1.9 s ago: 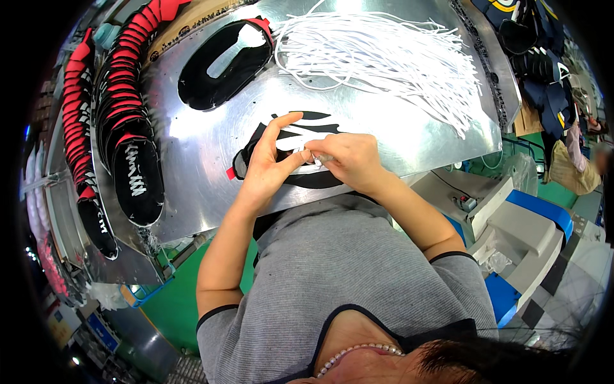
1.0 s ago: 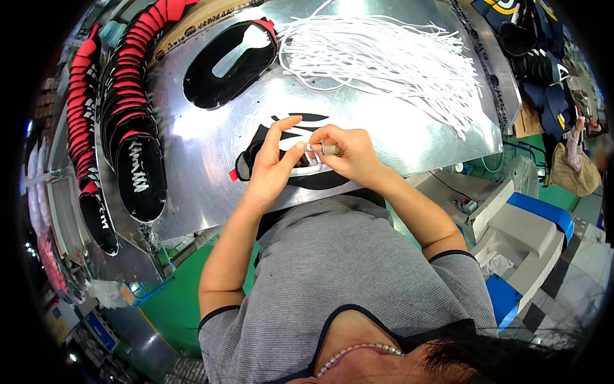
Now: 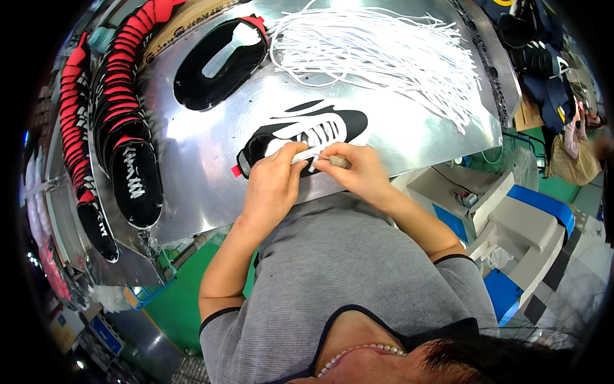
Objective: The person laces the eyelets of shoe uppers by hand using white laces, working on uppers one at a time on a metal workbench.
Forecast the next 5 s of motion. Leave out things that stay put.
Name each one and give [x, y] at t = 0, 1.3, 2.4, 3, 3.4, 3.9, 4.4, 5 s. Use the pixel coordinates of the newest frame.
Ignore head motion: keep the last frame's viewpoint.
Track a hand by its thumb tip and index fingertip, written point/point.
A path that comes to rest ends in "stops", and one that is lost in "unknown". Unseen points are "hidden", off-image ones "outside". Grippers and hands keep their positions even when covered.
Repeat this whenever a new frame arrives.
black and white shoe upper with red heel tab: [301, 137] [296, 136] [295, 139] [303, 140] [301, 145] [296, 165] [263, 175] [137, 199]
small lacing awl: [336, 161] [338, 153] hidden hidden hidden [323, 114] [297, 132] hidden
white shoelace: [320, 135] [317, 132] [311, 134] [319, 134] [318, 134] [313, 160] [279, 171] [157, 178]
left hand: [302, 162]/[301, 149] [314, 155]/[305, 144] [306, 161]/[301, 147] [301, 162]/[302, 150] [298, 165]/[298, 146] [305, 189]/[299, 174] [240, 201]/[237, 178] [151, 180]/[147, 182]
right hand: [319, 162]/[323, 158] [325, 156]/[331, 147] [320, 162]/[325, 159] [323, 164]/[325, 158] [321, 164]/[325, 155] [322, 119]/[324, 108] [289, 134]/[290, 123] outside

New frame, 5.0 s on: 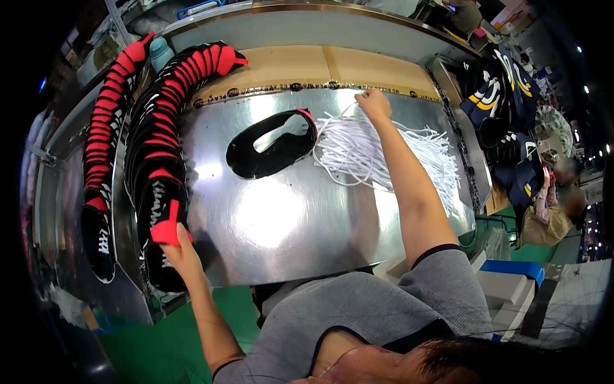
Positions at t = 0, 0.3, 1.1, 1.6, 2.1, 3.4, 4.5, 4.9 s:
black and white shoe upper with red heel tab: [165, 235] [155, 214] [160, 212] stops
black and white shoe upper with red heel tab: [272, 143] [272, 143] [235, 167] [271, 214] [271, 214] [279, 209] [282, 220] [279, 239]
small lacing awl: hidden hidden hidden hidden hidden [318, 209] [324, 228] [333, 218]
white shoelace: [192, 224] [153, 215] stops
white shoelace: hidden hidden [530, 202] [526, 260] [501, 317] [311, 228] [311, 244] [312, 259]
left hand: [179, 223]/[170, 222] [176, 167]/[158, 173] [221, 185]/[216, 175] [371, 218]/[384, 194] [383, 198]/[388, 189] [285, 201]/[296, 204] [293, 221]/[293, 215] [304, 232]/[301, 220]
right hand: [354, 98]/[362, 102] [342, 99]/[355, 103] [582, 189]/[579, 183] [581, 258]/[578, 255] [574, 305]/[571, 305] [302, 207]/[298, 208] [317, 228]/[314, 223] [308, 223]/[312, 216]

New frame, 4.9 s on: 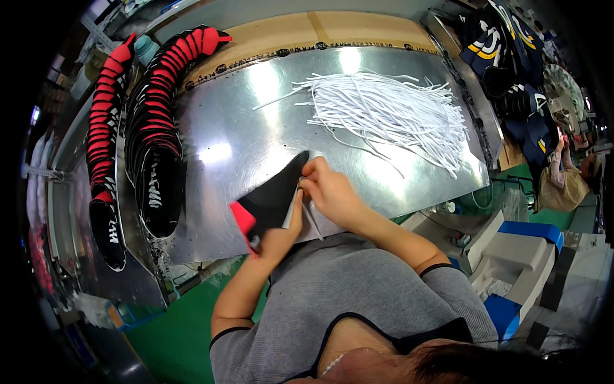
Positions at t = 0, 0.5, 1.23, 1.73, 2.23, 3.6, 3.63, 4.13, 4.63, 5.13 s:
black and white shoe upper with red heel tab: [273, 200] [280, 187] [274, 158] [274, 182] [273, 181] [276, 182] [279, 183] [276, 187] [283, 191] [283, 181]
small lacing awl: [328, 173] [338, 161] [314, 194] [346, 195] [307, 154] [368, 153] [364, 147] [332, 163] [338, 171] [344, 156]
white shoelace: [311, 219] [302, 208] [299, 186] [316, 196] [304, 184] [313, 194] [314, 201] [311, 216] [311, 214] [228, 190]
left hand: [299, 191]/[295, 179] [277, 179]/[284, 183] [277, 185]/[273, 177] [275, 199]/[269, 190] [292, 180]/[284, 176] [283, 204]/[289, 195] [286, 207]/[292, 198] [290, 193]/[288, 186] [289, 187]/[290, 190] [157, 222]/[155, 220]
right hand: [304, 182]/[307, 174] [324, 175]/[327, 158] [294, 203]/[298, 204] [328, 202]/[327, 196] [289, 159]/[287, 156] [348, 162]/[351, 156] [351, 152]/[356, 143] [309, 178]/[321, 152] [313, 183]/[326, 162] [317, 162]/[330, 151]

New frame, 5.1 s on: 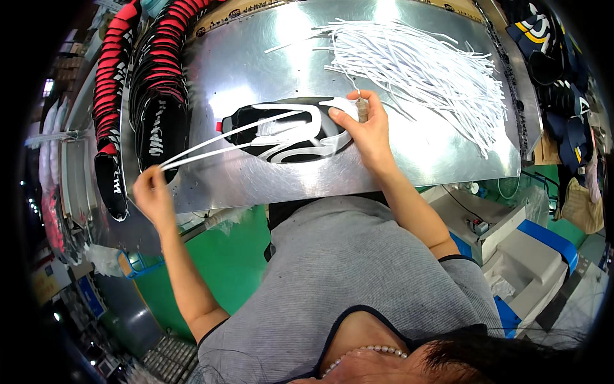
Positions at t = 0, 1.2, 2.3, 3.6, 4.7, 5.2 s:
black and white shoe upper with red heel tab: [290, 130] [284, 132] [286, 138] [303, 138] [306, 128] [311, 131]
small lacing awl: [363, 108] [337, 116] hidden hidden [326, 153] [319, 146]
white shoelace: [235, 137] [304, 137] [313, 147] [298, 131] [315, 138] [306, 141]
left hand: [158, 171]/[156, 170] [281, 133]/[277, 131] [301, 136]/[302, 136] [235, 155]/[227, 150] [318, 157]/[315, 147] [317, 164]/[312, 163]
right hand: [330, 112]/[348, 101] [312, 124]/[313, 112] [324, 139]/[326, 136] [324, 97]/[326, 94] [327, 153]/[333, 149] [323, 152]/[318, 143]

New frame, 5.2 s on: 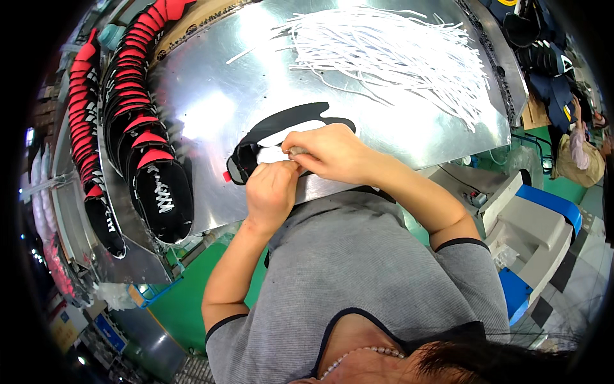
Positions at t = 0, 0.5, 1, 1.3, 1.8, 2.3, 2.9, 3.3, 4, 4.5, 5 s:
black and white shoe upper with red heel tab: [286, 137] [295, 154] [284, 161] [286, 160] [288, 150] [293, 135] [291, 127] [298, 114] [292, 121] [294, 121] [292, 129]
small lacing awl: [296, 151] [322, 92] [308, 138] [320, 151] [335, 146] [348, 141] [341, 198] [346, 142] [334, 115] [345, 146] [334, 140]
white shoelace: [283, 149] [312, 155] [307, 171] [310, 174] [306, 180] [317, 145] [311, 145] [322, 123] [310, 121] [313, 121] [314, 127]
left hand: [299, 169]/[293, 170] [303, 177]/[294, 170] [292, 153]/[274, 147] [294, 157]/[275, 150] [288, 160]/[285, 150] [285, 139]/[274, 124] [301, 146]/[296, 134] [312, 147]/[316, 134] [312, 141]/[302, 128] [315, 137]/[301, 131] [317, 149]/[312, 143]
right hand: [302, 156]/[296, 148] [302, 106]/[295, 92] [289, 148]/[286, 136] [308, 153]/[309, 143] [300, 157]/[291, 128] [331, 155]/[342, 142] [336, 199]/[341, 193] [325, 151]/[326, 150] [320, 119]/[322, 111] [337, 144]/[339, 142] [320, 141]/[327, 135]

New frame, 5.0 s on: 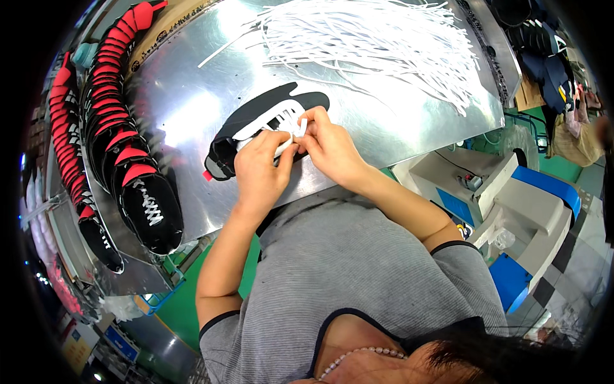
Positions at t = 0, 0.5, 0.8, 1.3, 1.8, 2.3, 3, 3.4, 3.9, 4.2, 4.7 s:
black and white shoe upper with red heel tab: [269, 128] [268, 141] [266, 142] [269, 142] [264, 146] [264, 145] [262, 144] [271, 136] [274, 140] [274, 141] [283, 126]
small lacing awl: [314, 135] [300, 130] [291, 127] [312, 107] [294, 118] [315, 125] [303, 115] [298, 111] [301, 128] [303, 139] hidden
white shoelace: [293, 124] [289, 155] [293, 159] [292, 141] [289, 149] [290, 145] [290, 142] [290, 140] [293, 143] [294, 151] [293, 132]
left hand: [296, 147]/[290, 141] [280, 160]/[281, 157] [288, 161]/[284, 157] [281, 154]/[258, 124] [273, 142]/[258, 123] [278, 143]/[260, 125] [269, 144]/[265, 123] [272, 134]/[256, 112] [277, 146]/[267, 117] [283, 149]/[274, 122] [275, 121]/[267, 103]
right hand: [300, 137]/[307, 130] [299, 144]/[288, 132] [285, 137]/[281, 123] [292, 122]/[288, 109] [278, 140]/[272, 129] [294, 130]/[300, 123] [278, 139]/[275, 118] [290, 122]/[292, 110] [293, 125]/[285, 113] [303, 143]/[291, 137] [295, 163]/[287, 159]

